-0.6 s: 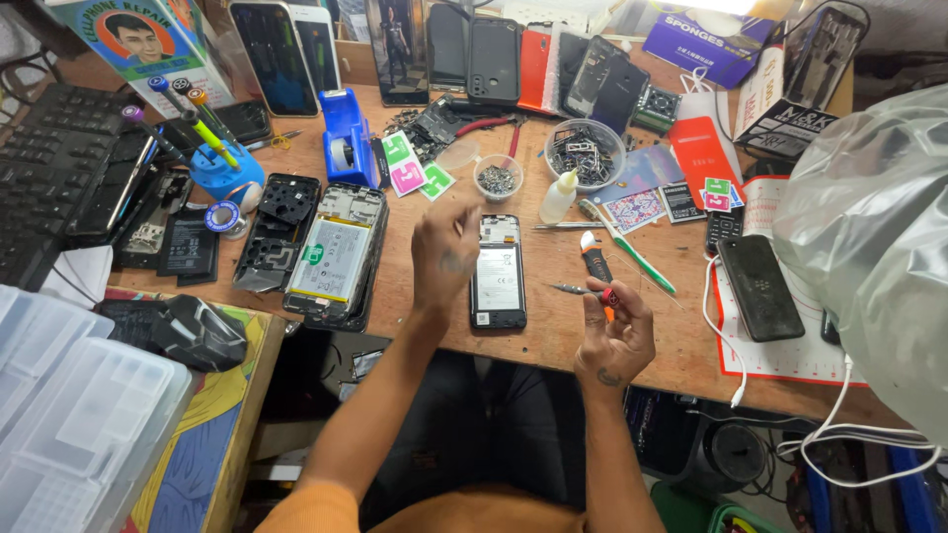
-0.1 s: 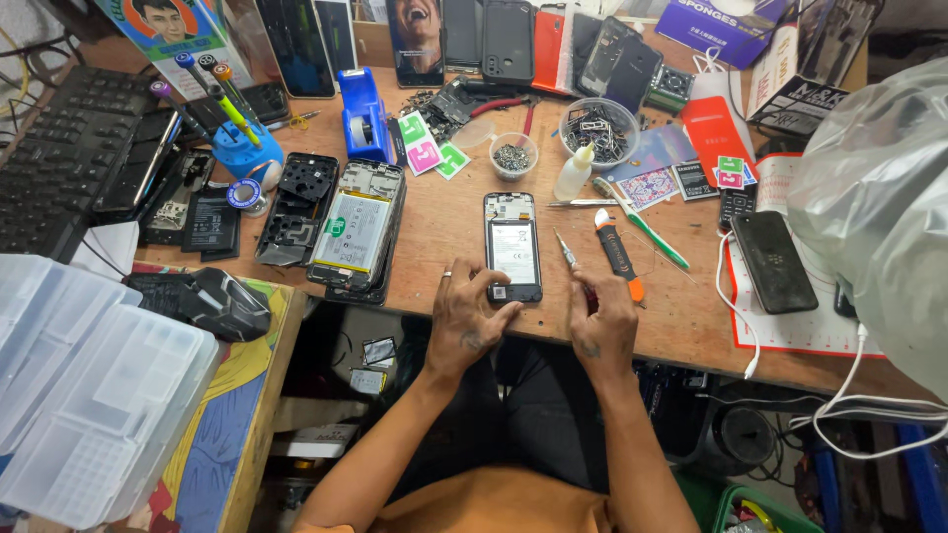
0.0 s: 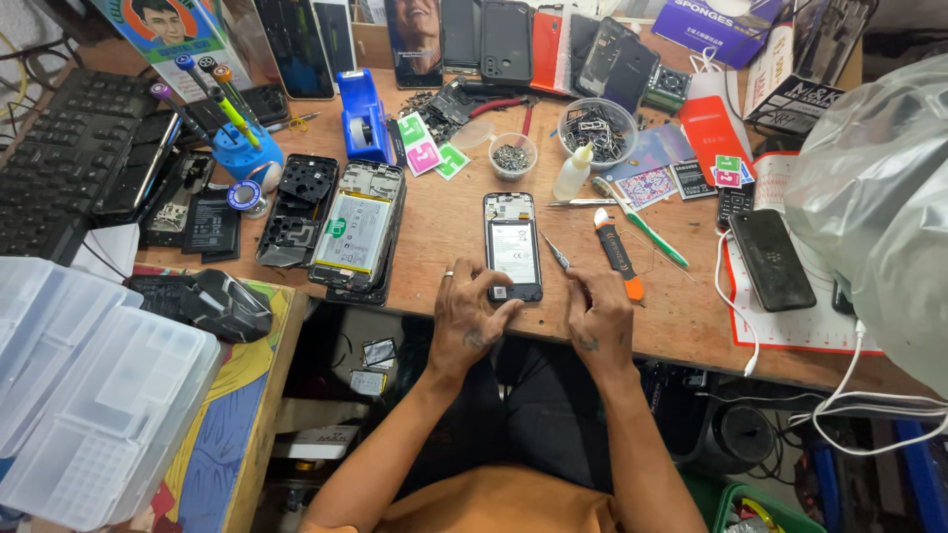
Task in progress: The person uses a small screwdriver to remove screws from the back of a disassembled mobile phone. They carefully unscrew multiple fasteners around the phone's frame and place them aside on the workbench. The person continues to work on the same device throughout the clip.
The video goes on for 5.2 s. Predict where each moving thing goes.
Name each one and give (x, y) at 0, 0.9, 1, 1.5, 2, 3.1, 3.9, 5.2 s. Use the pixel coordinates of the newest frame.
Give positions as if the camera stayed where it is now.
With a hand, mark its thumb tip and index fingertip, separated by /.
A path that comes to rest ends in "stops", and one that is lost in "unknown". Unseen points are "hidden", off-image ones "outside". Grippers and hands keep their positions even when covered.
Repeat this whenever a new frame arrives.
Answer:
small red-capped screwdriver: (561, 261) (546, 242) (577, 233) stops
small black plastic phone cover piece: (515, 293) (515, 293) (515, 293) (510, 287) (512, 290) (573, 254) stops
left hand: (520, 305)/(505, 281) (515, 306)/(497, 286) (514, 308)/(496, 287) (512, 303)/(497, 276) (500, 311)/(500, 287) (515, 305)/(494, 294) stops
right hand: (571, 280)/(571, 271) (529, 308)/(539, 286) (530, 310)/(540, 287) (524, 297)/(529, 280) (532, 302)/(534, 287) (560, 290)/(567, 272) (529, 286)/(534, 279) (535, 288)/(538, 274)

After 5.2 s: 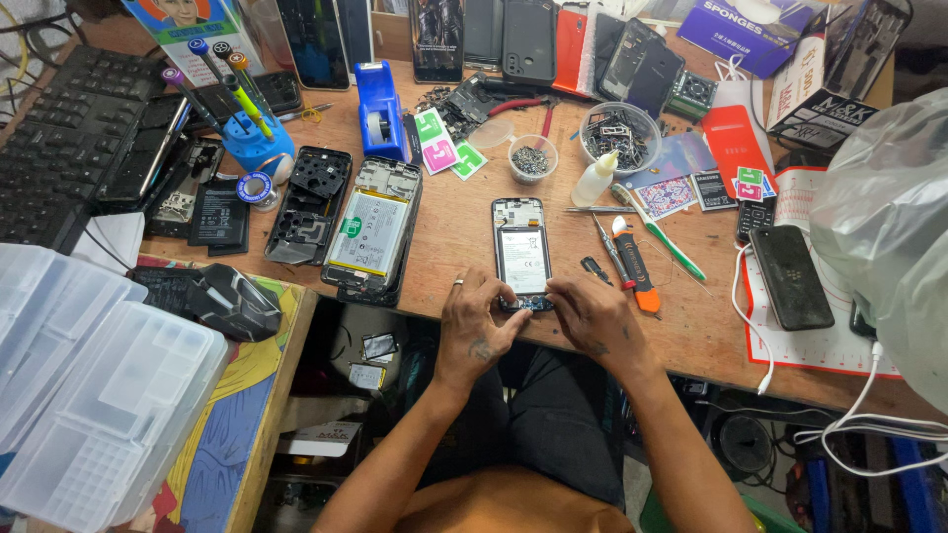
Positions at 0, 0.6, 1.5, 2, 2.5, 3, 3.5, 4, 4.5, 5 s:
left hand: (531, 314)/(510, 302) (527, 315)/(508, 301) (510, 299)/(499, 268) (521, 271)/(521, 277) (521, 271)/(521, 272) (519, 273)/(523, 273) (518, 273)/(518, 281) (516, 273)/(521, 278) (517, 274)/(522, 275) (509, 270)/(514, 270)
right hand: (550, 297)/(553, 282) (546, 304)/(547, 284) (537, 314)/(546, 273) (540, 307)/(547, 280) (541, 310)/(538, 291) (538, 315)/(532, 286) (538, 311)/(541, 281) (546, 295)/(545, 286) (550, 293)/(546, 276) (589, 262)/(591, 252)

